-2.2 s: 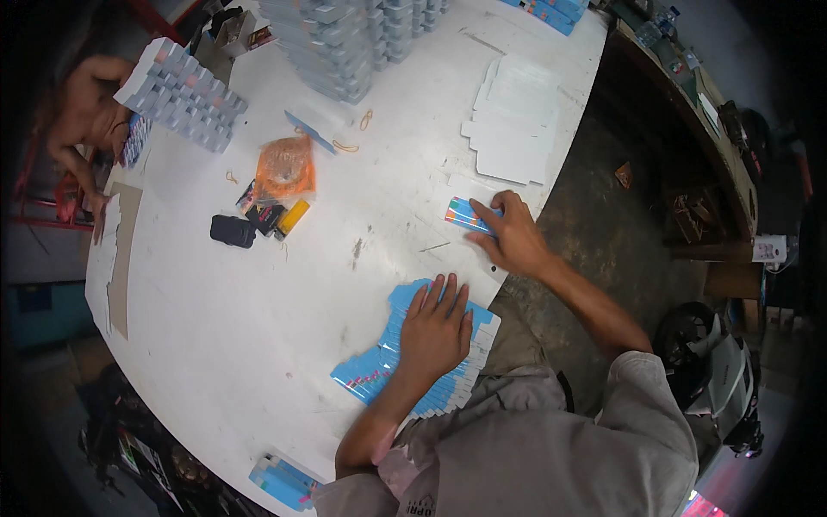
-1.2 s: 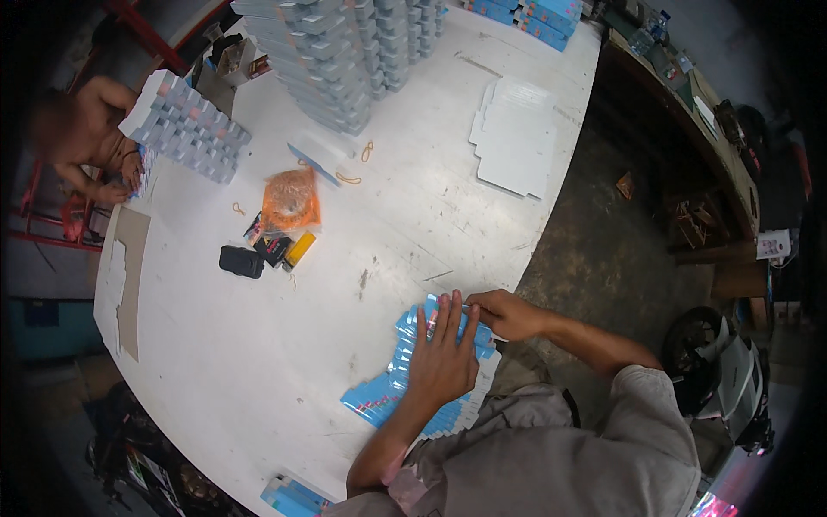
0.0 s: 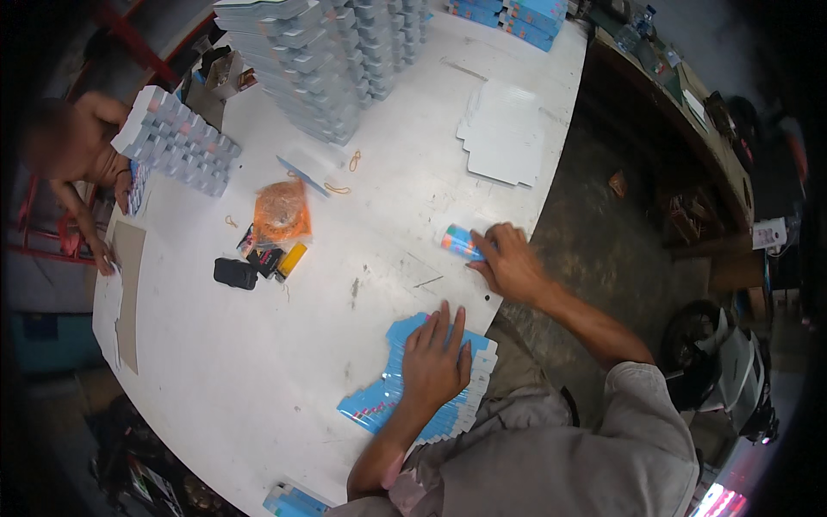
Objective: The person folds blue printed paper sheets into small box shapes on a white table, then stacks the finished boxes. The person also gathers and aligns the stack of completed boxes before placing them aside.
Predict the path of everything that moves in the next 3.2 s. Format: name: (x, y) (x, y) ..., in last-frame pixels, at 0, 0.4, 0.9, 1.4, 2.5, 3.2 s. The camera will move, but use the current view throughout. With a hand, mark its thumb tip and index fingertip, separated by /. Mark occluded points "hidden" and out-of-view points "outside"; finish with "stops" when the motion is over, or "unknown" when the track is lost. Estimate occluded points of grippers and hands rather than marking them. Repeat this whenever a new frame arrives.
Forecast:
blue and white box sheet: (470, 246) (460, 335) hidden hidden hidden hidden
blue and white box sheet: (501, 149) (503, 149) (469, 248) (458, 330) hidden hidden
blue and white box sheet: hidden hidden hidden hidden (475, 241) (455, 324)
right hand: (485, 263)/(473, 245) (504, 194)/(496, 175) (472, 260)/(477, 232) (476, 311)/(469, 304) (466, 294)/(459, 269) (454, 325)/(452, 292)

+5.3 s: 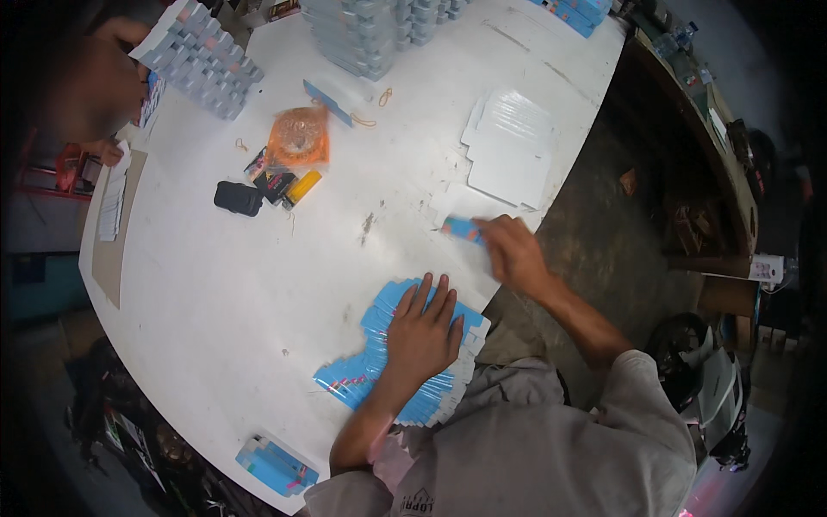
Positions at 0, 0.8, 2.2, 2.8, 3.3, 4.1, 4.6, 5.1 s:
blue and white box sheet: (470, 230) (450, 271) hidden hidden hidden hidden hidden hidden
blue and white box sheet: hidden hidden (502, 168) (464, 224) (448, 286) hidden hidden hidden
blue and white box sheet: hidden hidden hidden hidden hidden hidden (471, 228) (460, 291)
right hand: (489, 239)/(480, 218) (466, 271)/(462, 251) (475, 282)/(465, 262) (470, 246)/(464, 218) (468, 277)/(461, 272) (478, 260)/(462, 239) (488, 235)/(473, 213) (467, 289)/(465, 283)

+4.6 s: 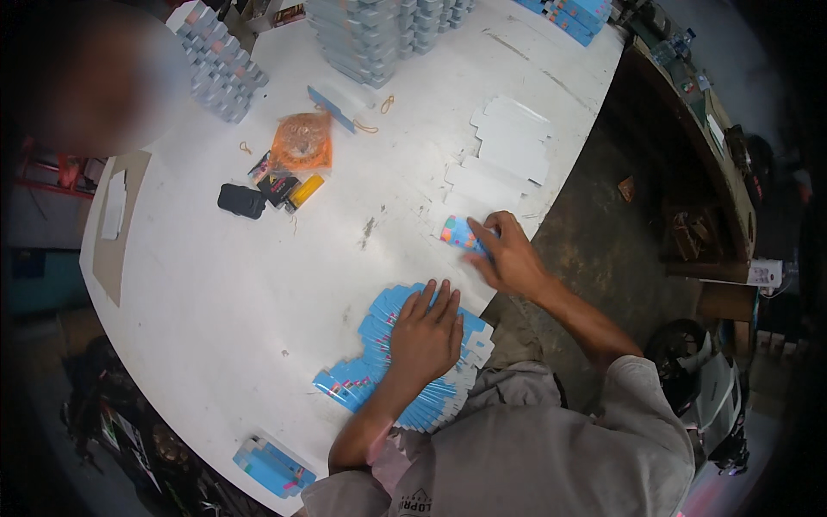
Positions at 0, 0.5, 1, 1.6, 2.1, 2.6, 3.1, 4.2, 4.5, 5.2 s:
blue and white box sheet: (470, 237) (458, 299) (466, 316) hidden hidden hidden hidden hidden hidden hidden
blue and white box sheet: (488, 189) (488, 189) (478, 225) (465, 307) (458, 320) hidden hidden hidden hidden hidden
blue and white box sheet: hidden hidden hidden (482, 218) (486, 219) (489, 248) (449, 284) hidden hidden hidden
blue and white box sheet: hidden hidden hidden hidden hidden hidden hidden (483, 219) (452, 296) (459, 296)
blue and white box sheet: hidden hidden hidden hidden hidden hidden hidden (503, 180) (503, 180) (495, 265)
left hand: (459, 323)/(453, 291) (456, 327)/(453, 281) (454, 334)/(454, 288) (462, 333)/(449, 283) (463, 333)/(459, 293) (459, 331)/(455, 286) (460, 327)/(457, 284) (470, 328)/(458, 286) (467, 333)/(465, 284) (475, 329)/(459, 280)
right hand: (487, 244)/(472, 222) (466, 297)/(464, 290) (482, 270)/(474, 240) (466, 307)/(454, 304) (492, 256)/(482, 230) (486, 240)/(486, 233) (477, 283)/(464, 261) (495, 229)/(488, 204) (474, 286)/(468, 272) (516, 269)/(515, 260)

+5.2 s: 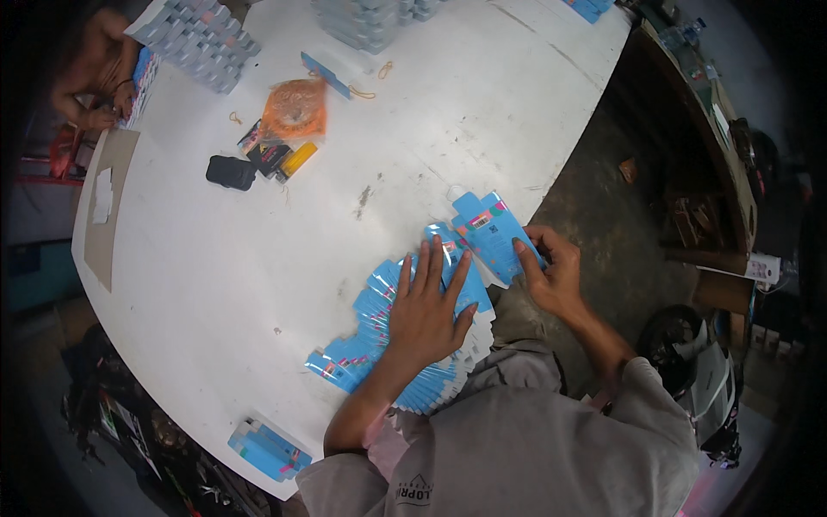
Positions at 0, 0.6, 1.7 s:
blue and white box sheet: (496, 238) (493, 245) (472, 285)
left hand: (475, 304)/(459, 252) (470, 300)/(466, 273) (477, 318)/(471, 263)
right hand: (520, 242)/(518, 233) (515, 252)/(515, 240) (482, 277)/(474, 260)

